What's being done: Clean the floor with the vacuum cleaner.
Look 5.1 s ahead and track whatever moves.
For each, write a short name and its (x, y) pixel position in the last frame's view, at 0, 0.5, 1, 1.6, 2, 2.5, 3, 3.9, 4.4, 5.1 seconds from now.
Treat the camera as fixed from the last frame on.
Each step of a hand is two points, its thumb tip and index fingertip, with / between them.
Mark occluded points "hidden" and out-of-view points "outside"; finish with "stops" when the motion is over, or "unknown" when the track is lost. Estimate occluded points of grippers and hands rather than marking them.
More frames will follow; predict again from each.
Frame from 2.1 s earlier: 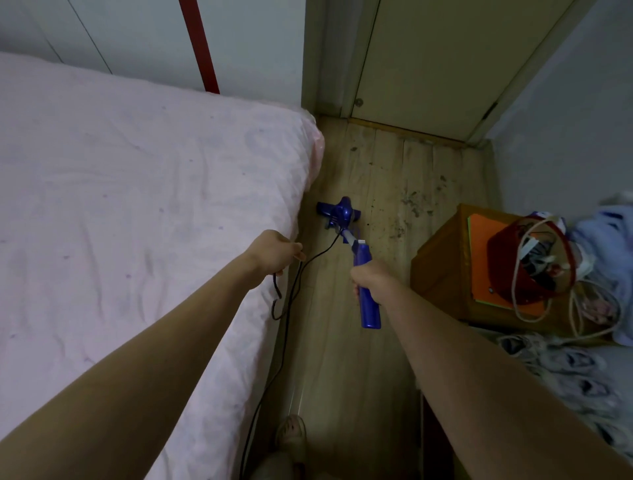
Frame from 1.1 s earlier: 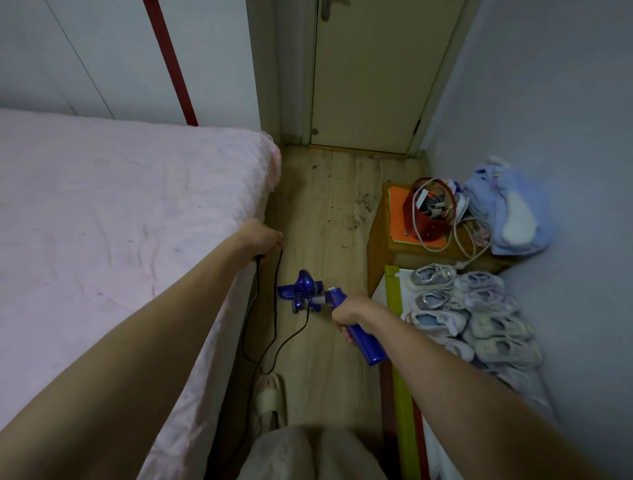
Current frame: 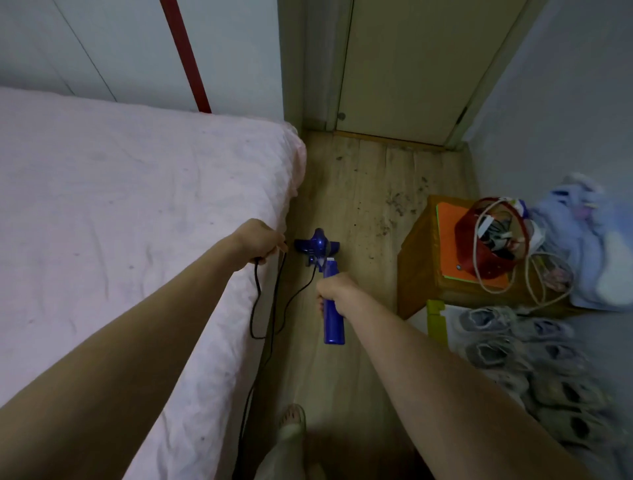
blue stick vacuum cleaner: (324, 263) (306, 206) (322, 235) (363, 402) outside (340, 475) (312, 466) (369, 257) (374, 236) (352, 374)
black power cord: (276, 292) (256, 243) (278, 254) (325, 428) outside outside outside (311, 294) (314, 280) (286, 376)
left hand: (284, 240)/(285, 252) (263, 206)/(263, 218) (288, 214)/(290, 224) (346, 335)/(346, 345) (369, 458)/(365, 478) (270, 454)/(266, 475) (245, 404)/(240, 421) (323, 243)/(323, 256) (324, 237)/(319, 248) (310, 300)/(304, 308)
right hand: (314, 296)/(323, 288) (304, 240)/(315, 236) (338, 275)/(346, 266) (398, 471)/(405, 431) outside outside outside (365, 299)/(380, 284) (375, 271)/(384, 261) (369, 418)/(368, 412)

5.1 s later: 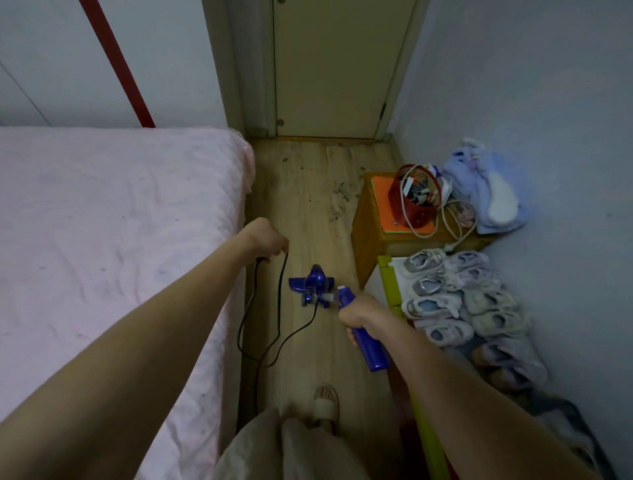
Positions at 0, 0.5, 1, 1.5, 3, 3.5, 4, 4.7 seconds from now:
blue stick vacuum cleaner: (330, 296) (338, 298) (337, 214) (329, 183) (335, 327) (346, 284) (351, 219) (351, 244)
black power cord: (279, 302) (297, 307) (303, 239) (298, 228) (289, 322) (304, 306) (312, 254) (304, 268)
left hand: (289, 240)/(285, 249) (303, 247)/(300, 256) (312, 199)/(308, 207) (303, 195)/(304, 204) (300, 253)/(297, 269) (312, 250)/(310, 264) (318, 216)/(318, 224) (312, 222)/(311, 232)
right hand: (348, 324)/(346, 320) (347, 338)/(354, 331) (340, 253)/(351, 240) (329, 211)/(335, 204) (333, 341)/(335, 334) (338, 311)/(342, 307) (350, 252)/(357, 249) (364, 272)/(367, 269)

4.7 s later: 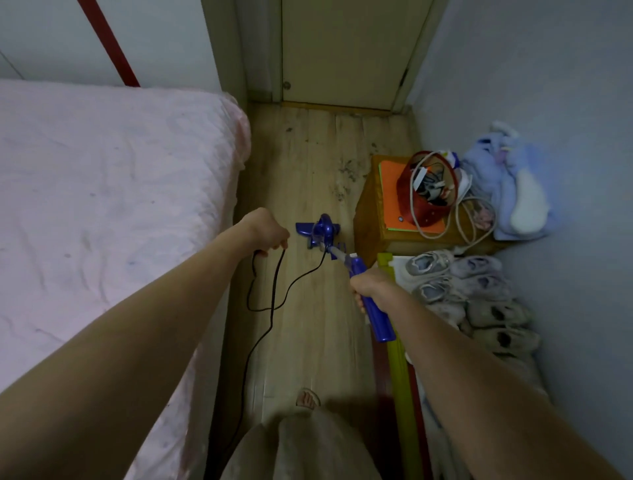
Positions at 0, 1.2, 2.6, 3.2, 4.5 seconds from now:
blue stick vacuum cleaner: (340, 254) (306, 365) (359, 249) (342, 355) (379, 177)
black power cord: (273, 292) (241, 429) (307, 279) (292, 360) (356, 181)
left hand: (288, 233)/(286, 245) (262, 344)/(259, 349) (323, 214)/(321, 228) (311, 271)/(309, 280) (359, 121)/(356, 136)
right hand: (352, 292)/(358, 286) (277, 391)/(295, 379) (355, 285)/(362, 279) (345, 389)/(345, 389) (376, 205)/(377, 206)

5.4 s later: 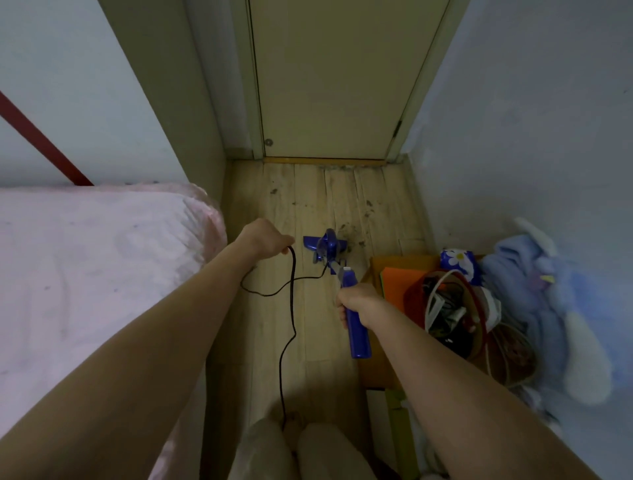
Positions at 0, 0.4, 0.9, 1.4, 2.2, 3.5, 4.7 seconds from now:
blue stick vacuum cleaner: (338, 268) (346, 316) (366, 414) (365, 347) (314, 256) (346, 382) (284, 217)
black power cord: (292, 292) (311, 338) (330, 445) (298, 392) (249, 298) (284, 410) (229, 256)
left hand: (292, 237)/(286, 252) (312, 268)/(310, 284) (327, 343)/(324, 363) (287, 307)/(281, 317) (245, 244)/(245, 256) (264, 347)/(233, 314) (218, 215)/(212, 220)
right hand: (335, 307)/(337, 303) (333, 355)/(337, 349) (361, 450)/(362, 437) (365, 387)/(363, 378) (294, 273)/(308, 284) (361, 417)/(359, 410) (281, 249)/(293, 242)

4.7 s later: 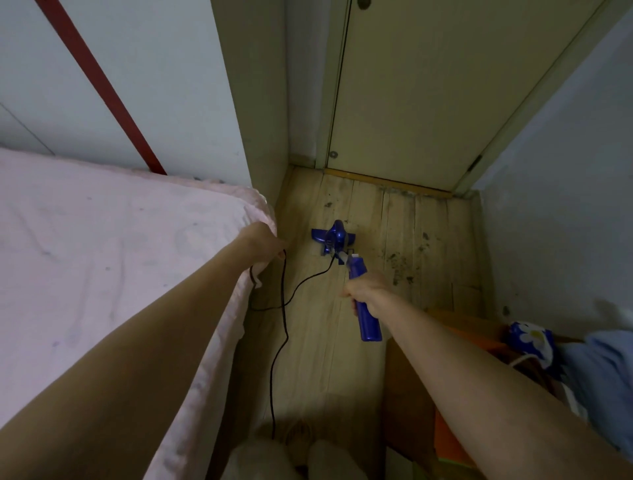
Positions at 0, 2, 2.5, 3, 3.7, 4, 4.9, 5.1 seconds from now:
blue stick vacuum cleaner: (346, 258) (332, 238) (302, 175) (297, 119) (302, 135) (305, 171) (310, 175) (307, 138)
black power cord: (283, 295) (285, 250) (268, 182) (271, 141) (259, 150) (263, 174) (272, 186) (280, 165)
left hand: (282, 249)/(273, 251) (284, 185)/(282, 193) (261, 125)/(263, 141) (261, 98)/(262, 111) (254, 106)/(254, 120) (254, 122)/(254, 134) (265, 138)/(260, 145) (263, 117)/(261, 131)
right hand: (337, 294)/(350, 286) (349, 265)/(353, 259) (290, 195)/(299, 195) (288, 137)/(292, 134) (302, 158)/(307, 159) (317, 197)/(317, 195) (303, 203)/(306, 203) (295, 160)/(297, 156)

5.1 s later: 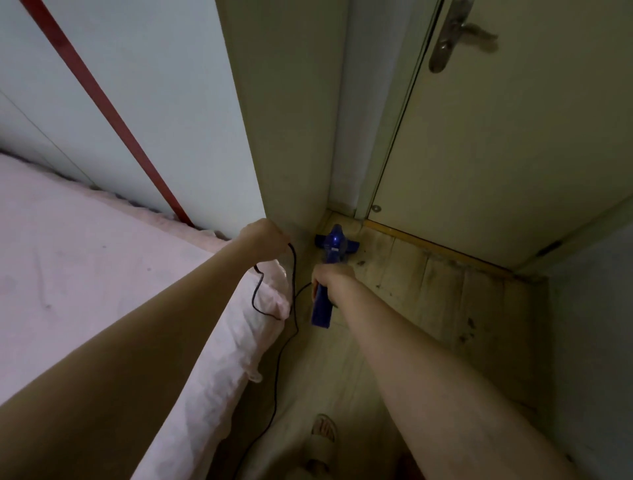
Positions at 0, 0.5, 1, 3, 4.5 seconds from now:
blue stick vacuum cleaner: (333, 256) (343, 212) (346, 251) (366, 237) (300, 416)
black power cord: (294, 292) (291, 264) (256, 284) (289, 273) (205, 436)
left hand: (282, 233)/(279, 244) (287, 216)/(279, 235) (251, 227)/(244, 242) (311, 227)/(309, 238) (252, 348)/(241, 365)
right hand: (315, 279)/(318, 278) (330, 235)/(332, 233) (352, 291)/(353, 287) (367, 269)/(371, 269) (284, 477)/(308, 447)

